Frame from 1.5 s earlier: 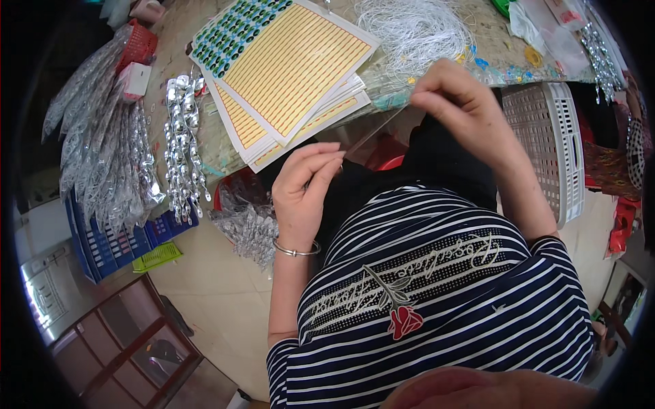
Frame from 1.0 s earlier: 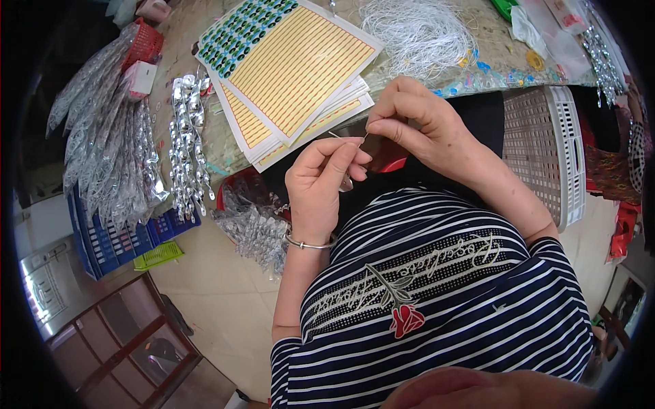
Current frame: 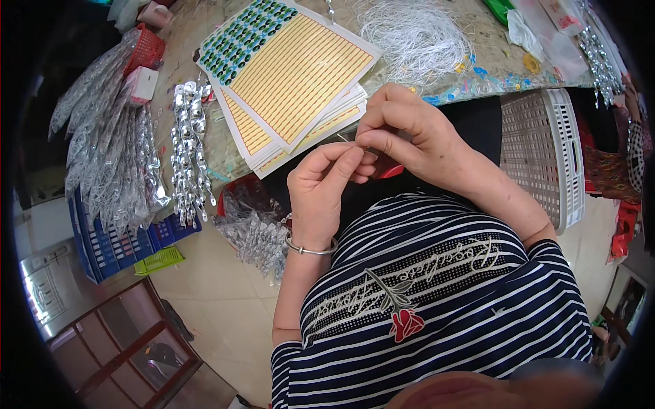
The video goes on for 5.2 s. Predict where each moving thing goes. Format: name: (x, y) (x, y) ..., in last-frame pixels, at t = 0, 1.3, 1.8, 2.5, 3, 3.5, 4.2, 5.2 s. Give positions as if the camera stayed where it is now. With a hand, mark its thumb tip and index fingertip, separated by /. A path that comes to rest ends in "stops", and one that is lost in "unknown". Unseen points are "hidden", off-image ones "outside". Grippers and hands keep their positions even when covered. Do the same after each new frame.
thin white string: (348, 141) (363, 153) (358, 149) (368, 153) (373, 138) (358, 148) (367, 158) (358, 144)
left hand: (351, 152)/(360, 146) (364, 166)/(370, 159) (351, 159)/(352, 151) (357, 163)/(358, 157) (356, 159)/(356, 153) (355, 155)/(361, 148) (366, 165)/(369, 167) (360, 159)/(359, 151)
right hand: (367, 138)/(371, 136) (367, 145)/(365, 145) (378, 130)/(365, 132) (379, 142)/(385, 141) (391, 130)/(386, 142) (372, 166)/(370, 157) (368, 149)/(365, 152) (375, 150)/(374, 142)

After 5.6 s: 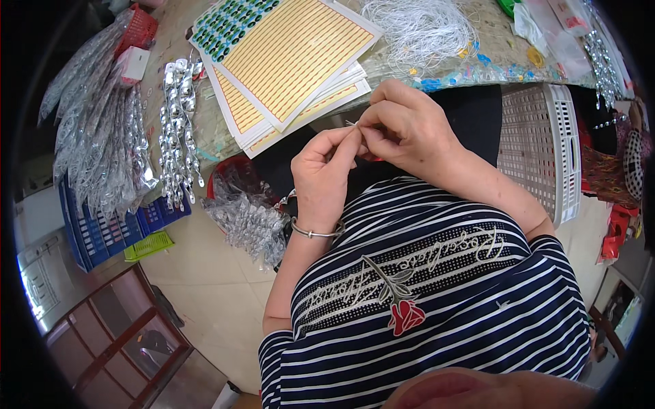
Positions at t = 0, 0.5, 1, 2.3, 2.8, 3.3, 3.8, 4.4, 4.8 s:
silver twisted icicle ornament: (290, 195) (288, 193) (291, 193) (279, 212) hidden hidden hidden (297, 261) (292, 250)
thin white string: (352, 124) (351, 124) (358, 130) (360, 139) (379, 160) (370, 151) (377, 164) (367, 191) (374, 175)
left hand: (356, 135)/(362, 131) (353, 137)/(357, 129) (356, 144)/(357, 135) (356, 149)/(359, 145) (372, 167)/(373, 166) (361, 158)/(364, 156) (364, 182)/(369, 179) (362, 195)/(365, 195) (364, 186)/(363, 184)
right hand: (370, 128)/(371, 122) (370, 130)/(370, 125) (370, 135)/(370, 129) (371, 139)/(370, 136) (393, 160)/(390, 158) (380, 141)/(378, 144) (386, 128)/(388, 138) (373, 201)/(376, 197) (386, 170)/(386, 169)

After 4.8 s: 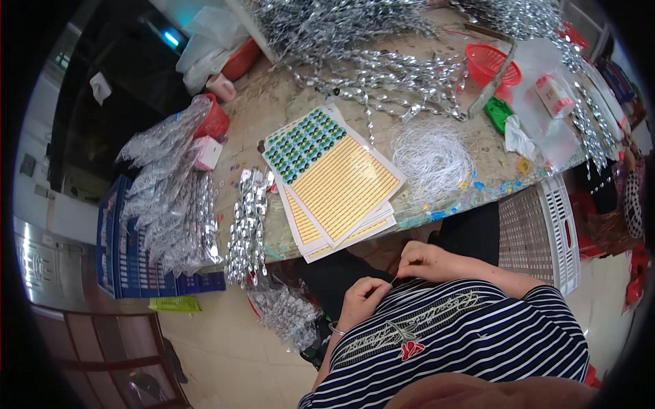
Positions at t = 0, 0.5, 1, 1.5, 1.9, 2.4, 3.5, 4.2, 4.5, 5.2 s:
silver twisted icicle ornament: (332, 327) (372, 285) (310, 278) (233, 210) (245, 194) hidden hidden hidden hidden hidden
thin white string: (394, 280) (395, 260) (338, 262) hidden hidden hidden hidden hidden hidden hidden
silver twisted icicle ornament: hidden hidden hidden hidden hidden (393, 87) (377, 227) (386, 257) stops
left hand: (387, 288)/(386, 286) (375, 293)/(375, 288) (312, 290)/(312, 291) (231, 228)/(225, 220) (253, 237)/(243, 225) (326, 272)/(325, 263) (372, 242)/(371, 221) (382, 269)/(384, 255) stops
right hand: (403, 277)/(403, 276) (409, 242)/(411, 248) (405, 248)/(409, 254) (410, 257)/(410, 257) (417, 155)/(414, 149) (411, 106)/(408, 101) (437, 180)/(431, 173) (477, 136)/(480, 139) (486, 131)/(487, 135) (489, 149)/(490, 147)

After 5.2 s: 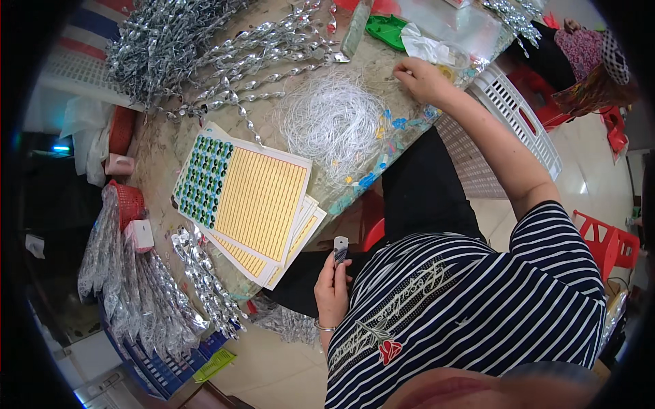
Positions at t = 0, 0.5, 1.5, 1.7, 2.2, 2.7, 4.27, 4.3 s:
silver twisted icicle ornament: (340, 251) (339, 253) (316, 246) (314, 237) stops
thin white string: hidden (372, 71) (346, 184) (323, 239) (320, 240) (319, 230) stops
left hand: (341, 266)/(336, 250) (341, 268)/(336, 252) (326, 260)/(313, 241) (323, 252)/(305, 229) (324, 255)/(306, 230) stops
right hand: (395, 75)/(396, 72) (370, 62)/(373, 59) (358, 180)/(347, 174) (337, 237)/(327, 229) (330, 238)/(329, 237) (330, 236)/(331, 233) (339, 232)/(337, 230) (339, 232)/(337, 229)

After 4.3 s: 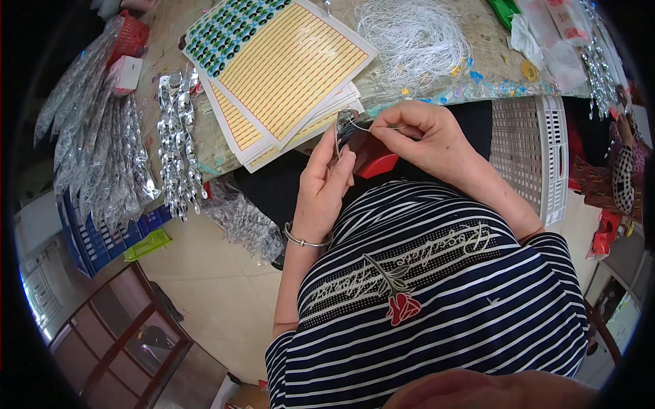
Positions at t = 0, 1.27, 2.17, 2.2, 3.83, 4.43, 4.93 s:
silver twisted icicle ornament: (345, 127) (354, 169) (332, 184) (329, 186) (280, 236) stops
thin white string: (358, 127) (379, 141) (363, 162) (364, 162) (368, 149) (370, 151) (364, 158)
left hand: (351, 155)/(339, 121) (367, 179)/(368, 138) (331, 177)/(336, 171) (328, 180)/(333, 174) (358, 169)/(367, 161) (350, 165)/(355, 155) (353, 167)/(358, 158)
right hand: (380, 135)/(378, 131) (378, 121)/(370, 125) (397, 149)/(395, 142) (403, 146)/(402, 141) (378, 97)/(363, 102) (374, 122)/(366, 129) (363, 146)/(358, 146)

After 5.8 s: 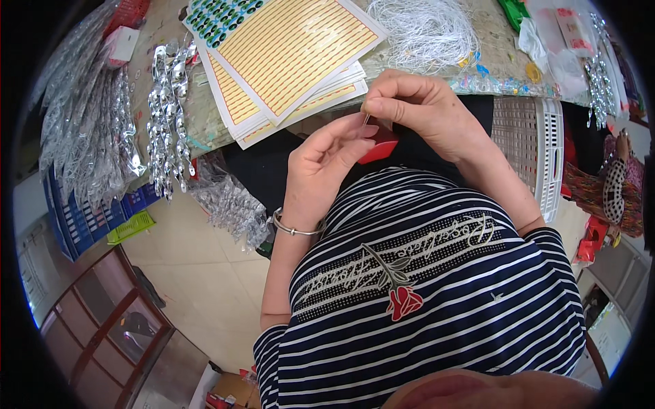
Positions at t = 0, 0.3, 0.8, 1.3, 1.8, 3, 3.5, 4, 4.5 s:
thin white string: (365, 120) (359, 120) (371, 131) (373, 124) (359, 125) (359, 134) (349, 126) stops
left hand: (362, 140)/(363, 117) (357, 128)/(362, 120) (361, 134)/(367, 129) (353, 142)/(353, 131) (353, 138)/(353, 130) (353, 138)/(357, 137) (351, 138)/(352, 134) (352, 137)/(355, 131) (348, 136)/(350, 131)
right hand: (374, 104)/(368, 110) (372, 114)/(360, 112) (378, 124)/(364, 116) (396, 108)/(402, 102) (376, 125)/(368, 130) (359, 119)/(359, 122) (369, 129)/(364, 123) (363, 131)/(369, 124) (360, 130)/(360, 127)

